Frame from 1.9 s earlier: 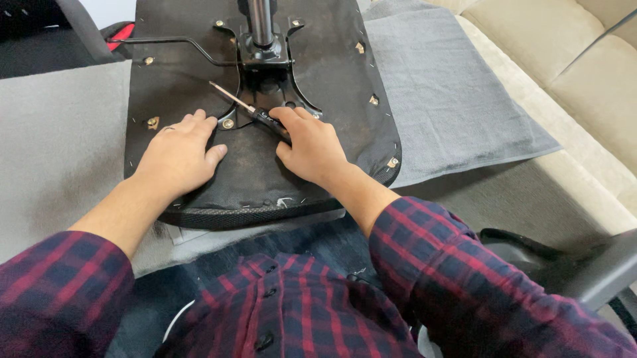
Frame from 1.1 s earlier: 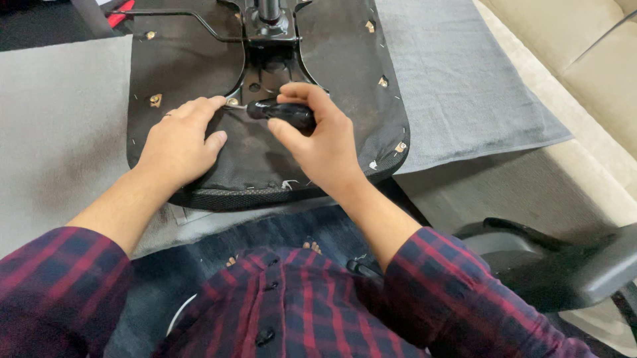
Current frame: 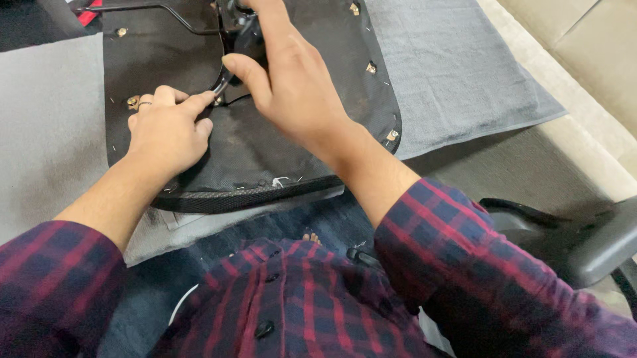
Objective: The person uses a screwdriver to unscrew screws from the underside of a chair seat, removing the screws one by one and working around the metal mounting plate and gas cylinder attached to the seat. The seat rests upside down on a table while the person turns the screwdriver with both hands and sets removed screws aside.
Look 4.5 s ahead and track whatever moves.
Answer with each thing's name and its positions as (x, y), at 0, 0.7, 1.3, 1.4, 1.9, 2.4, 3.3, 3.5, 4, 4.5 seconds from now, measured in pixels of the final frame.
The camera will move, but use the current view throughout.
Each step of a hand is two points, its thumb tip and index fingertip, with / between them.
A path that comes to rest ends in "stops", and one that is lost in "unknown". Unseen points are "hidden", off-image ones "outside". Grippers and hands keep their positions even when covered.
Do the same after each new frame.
black-handled screwdriver: (244, 45) hidden hidden hidden hidden hidden hidden hidden (205, 103) (206, 106)
left hand: (207, 127)/(213, 98) (224, 99)/(209, 84) (216, 112)/(206, 110) (214, 114)/(208, 115) (207, 115)/(207, 115) (216, 109)/(209, 106) (207, 108)/(208, 105) (219, 110)/(211, 104) (218, 114)/(209, 113) (221, 119)/(207, 111)
right hand: (233, 59)/(249, 5) (148, 71)/outside (161, 59)/(176, 36) (172, 59)/(183, 36) (182, 79)/(154, 53) (177, 64)/(179, 33) (141, 60)/(156, 17) (162, 50)/(183, 19) (165, 59)/(169, 30) (186, 82)/(168, 64)

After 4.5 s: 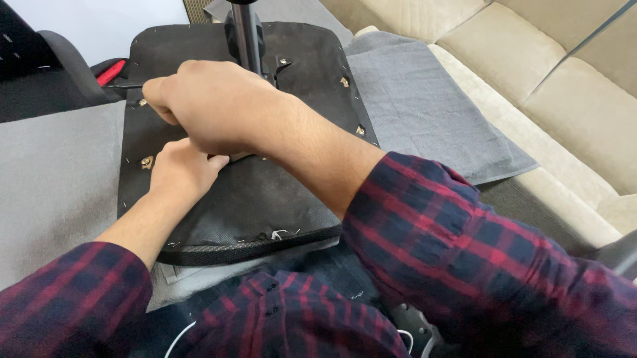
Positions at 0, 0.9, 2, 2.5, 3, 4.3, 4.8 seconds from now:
black-handled screwdriver: (213, 149) (214, 153) (215, 150) hidden hidden (171, 83) (179, 76)
left hand: (224, 159)/(211, 152) (222, 158)/(214, 156) (224, 155)/(216, 154) (226, 145)/(226, 127) (229, 155)/(223, 149) (223, 164)/(213, 165) (216, 126)/(207, 106)
right hand: (198, 130)/(184, 115) (194, 124)/(173, 104) (154, 96)/(159, 65) (137, 121)/(144, 91) (148, 104)/(131, 55) (169, 91)/(157, 71) (182, 82)/(166, 53)

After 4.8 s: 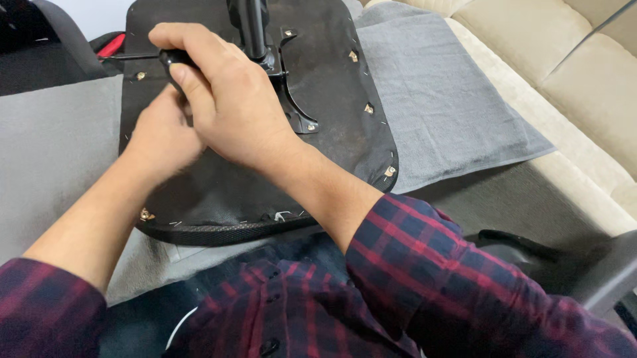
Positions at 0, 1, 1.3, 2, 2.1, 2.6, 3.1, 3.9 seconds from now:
black-handled screwdriver: (174, 62) (172, 81) (174, 79) (178, 73) (178, 66) (174, 66) (177, 68) (180, 73)
left hand: (217, 114)/(207, 93) (202, 105)/(183, 74) (189, 92)/(168, 78) (212, 104)/(198, 87) (213, 102)/(196, 77) (211, 95)/(198, 75) (209, 93)/(193, 71) (202, 104)/(191, 90)
right hand: (175, 68)/(156, 37) (164, 86)/(154, 60) (165, 96)/(159, 59) (168, 72)/(164, 56) (174, 69)/(167, 49) (172, 68)/(163, 48) (171, 70)/(161, 41) (172, 86)/(172, 52)

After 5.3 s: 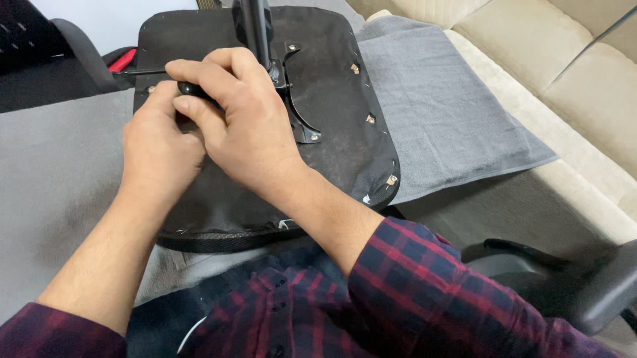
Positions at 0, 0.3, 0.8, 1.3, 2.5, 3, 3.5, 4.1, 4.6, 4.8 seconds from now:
black-handled screwdriver: (191, 92) (195, 88) (191, 94) (188, 95) (191, 78) (188, 81) (197, 86) (191, 72) (191, 74) (184, 71)
left hand: (205, 113)/(195, 93) (208, 112)/(196, 102) (206, 109)/(194, 93) (214, 111)/(189, 90) (216, 104)/(199, 91) (216, 101)/(192, 89) (221, 98)/(194, 84) (224, 94)/(201, 79) (220, 96)/(191, 84) (219, 101)/(199, 85)
right hand: (187, 104)/(177, 70) (189, 100)/(184, 65) (186, 110)/(176, 75) (178, 114)/(172, 77) (193, 89)/(186, 52) (183, 86)/(177, 60) (184, 94)/(183, 61) (191, 83)/(179, 45) (186, 83)/(181, 51) (182, 76)/(173, 52)

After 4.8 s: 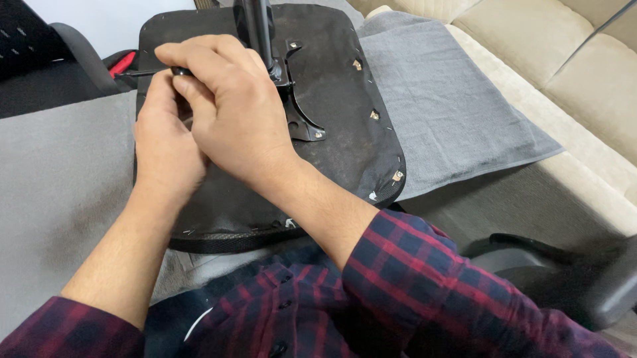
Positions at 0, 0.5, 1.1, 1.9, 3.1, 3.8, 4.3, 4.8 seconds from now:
black-handled screwdriver: (181, 73) (170, 73) (171, 80) (181, 87) (179, 75) (190, 87) (194, 83) (181, 103)
left hand: (217, 102)/(197, 87) (213, 96)/(189, 84) (203, 109)/(189, 95) (203, 120)/(191, 113) (208, 108)/(192, 91) (209, 92)/(183, 81) (207, 96)/(181, 86) (215, 103)/(193, 76)
right hand: (179, 78)/(169, 54) (178, 88)/(158, 43) (170, 91)/(151, 61) (168, 104)/(151, 60) (178, 80)/(166, 55) (176, 98)/(168, 67) (177, 88)/(175, 65) (178, 84)/(164, 69)

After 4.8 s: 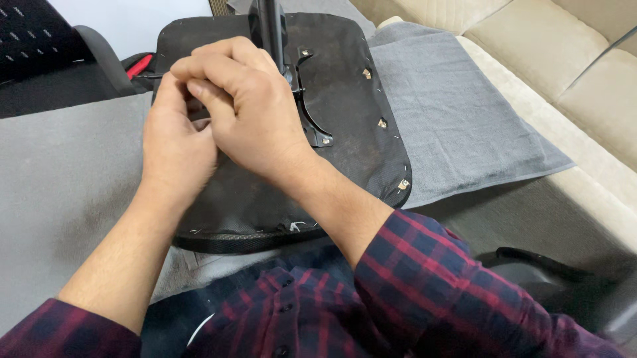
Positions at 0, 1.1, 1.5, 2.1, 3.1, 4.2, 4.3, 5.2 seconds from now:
black-handled screwdriver: (196, 101) (203, 79) (203, 81) (206, 78) (202, 73) (202, 78) (205, 80) (209, 88)
left hand: (228, 102)/(208, 76) (226, 91)/(201, 78) (222, 87)/(197, 73) (230, 99)/(201, 82) (227, 102)/(214, 87) (228, 106)/(216, 92) (228, 110)/(216, 98) (232, 114)/(220, 97)
right hand: (194, 83)/(181, 68) (186, 80)/(181, 58) (181, 90)/(181, 64) (196, 88)/(190, 57) (197, 77)/(188, 50) (200, 88)/(185, 55) (195, 87)/(188, 56) (203, 87)/(187, 63)

